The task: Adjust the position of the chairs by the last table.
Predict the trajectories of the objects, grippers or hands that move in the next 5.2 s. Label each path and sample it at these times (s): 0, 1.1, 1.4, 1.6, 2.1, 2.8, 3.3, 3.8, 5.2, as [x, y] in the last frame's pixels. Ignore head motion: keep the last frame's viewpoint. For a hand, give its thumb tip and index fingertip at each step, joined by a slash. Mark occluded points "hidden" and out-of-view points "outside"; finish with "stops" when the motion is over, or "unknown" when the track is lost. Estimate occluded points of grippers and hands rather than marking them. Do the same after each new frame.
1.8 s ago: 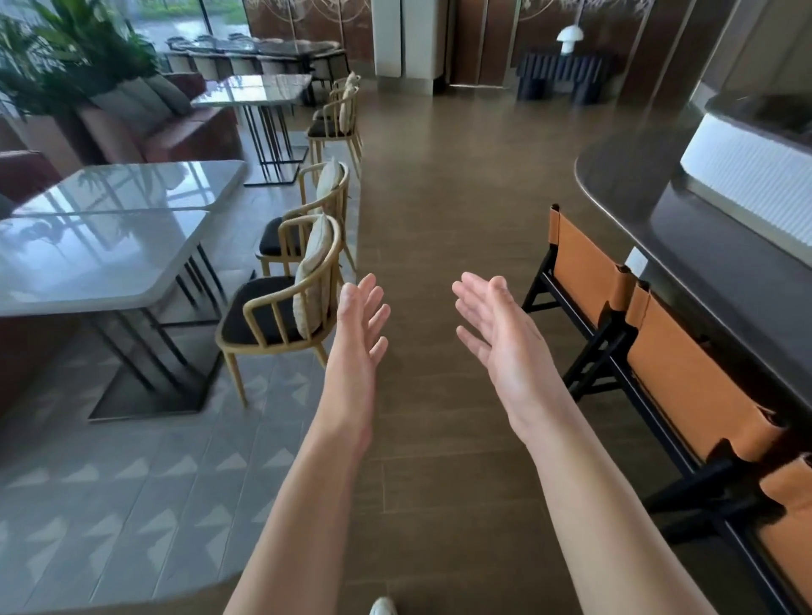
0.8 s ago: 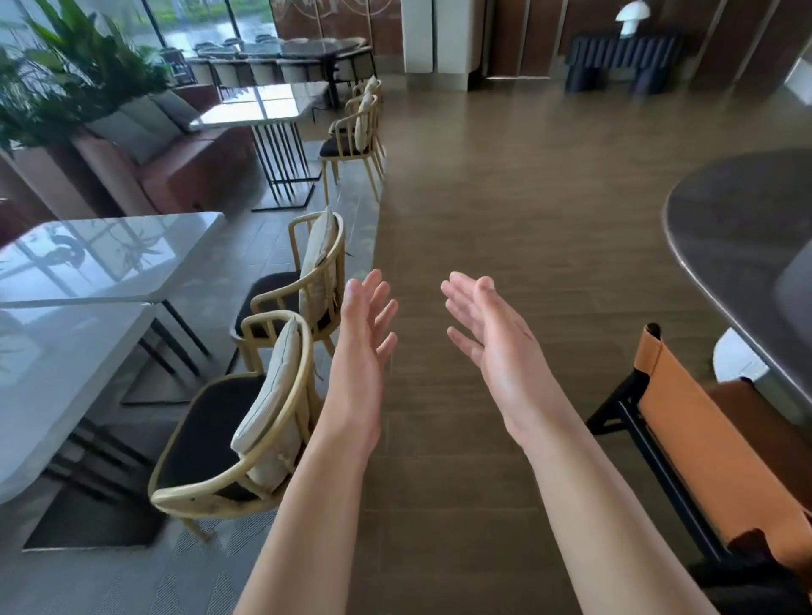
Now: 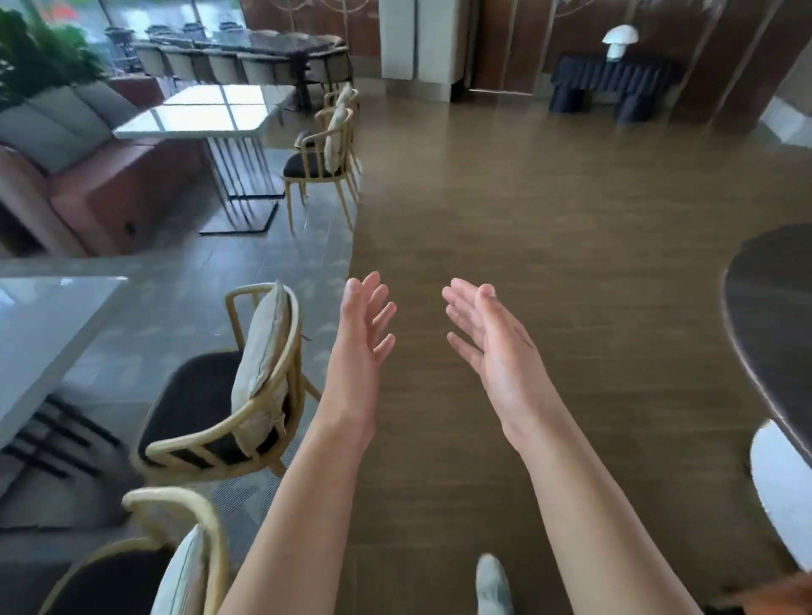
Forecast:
left hand: [354, 278]/[381, 269] [37, 326]/[44, 324] [60, 308]/[50, 320] [128, 277]/[109, 296] [150, 260]/[128, 276] [97, 273]/[77, 291] [210, 148]/[208, 161] [341, 77]/[342, 82] [390, 42]/[397, 47]
right hand: [486, 287]/[452, 275] [148, 230]/[119, 257] [140, 213]/[109, 246] [162, 216]/[137, 241] [187, 200]/[163, 221] [162, 210]/[130, 241] [271, 130]/[250, 147] [389, 68]/[372, 80] [414, 38]/[407, 45]

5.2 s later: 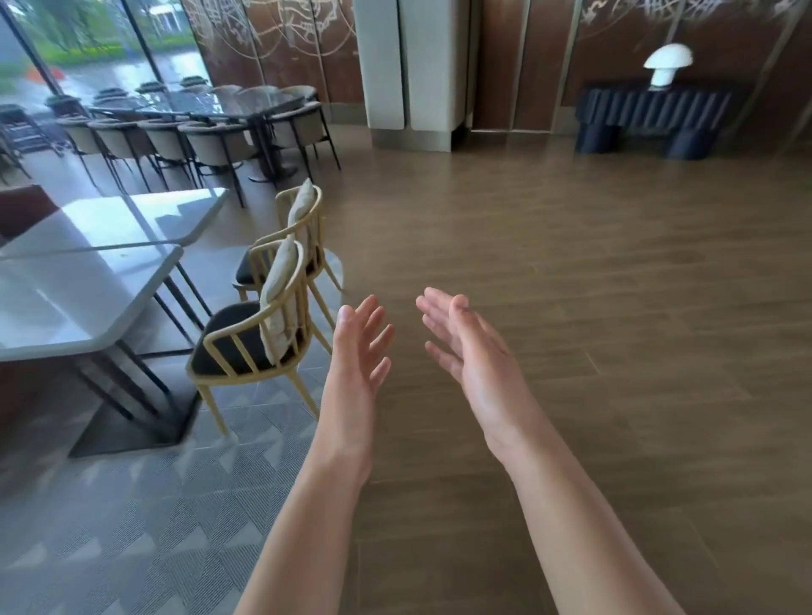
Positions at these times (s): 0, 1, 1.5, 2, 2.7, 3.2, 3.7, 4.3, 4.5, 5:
wooden armchair with black seat and striped cushion: [254, 332] [254, 332] [254, 332] [254, 332] [254, 332] [254, 332] [254, 332] [254, 332] [254, 332] [258, 316]
left hand: [348, 309]/[380, 292] [327, 153]/[344, 157] [322, 115]/[331, 124] [266, 116]/[269, 129] [246, 113]/[243, 129] [244, 119]/[232, 136] [245, 123]/[235, 139] [256, 179]/[259, 184] [269, 212]/[273, 214] [277, 277]/[283, 283]
right hand: [458, 302]/[424, 287] [381, 145]/[375, 154] [367, 105]/[358, 116] [297, 109]/[288, 119] [275, 110]/[265, 124] [254, 118]/[245, 128] [260, 116]/[250, 123] [260, 166]/[258, 173] [267, 189]/[266, 192] [293, 244]/[295, 246]

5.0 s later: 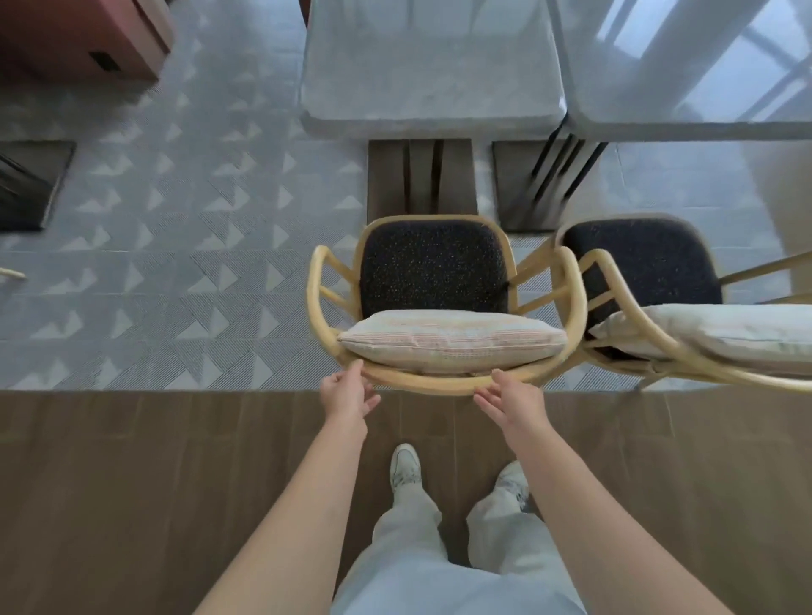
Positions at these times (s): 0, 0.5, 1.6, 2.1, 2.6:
wooden armchair with black seat and striped cushion: [440, 299] [438, 303] [418, 308] [416, 307] [415, 317]
left hand: [362, 362]/[359, 372] [362, 361]/[358, 358] [342, 371]/[338, 365] [346, 372]/[341, 367] [324, 373]/[335, 375]
right hand: [489, 376]/[497, 377] [479, 381]/[501, 378] [459, 390]/[478, 384] [465, 386]/[478, 382] [499, 386]/[496, 380]

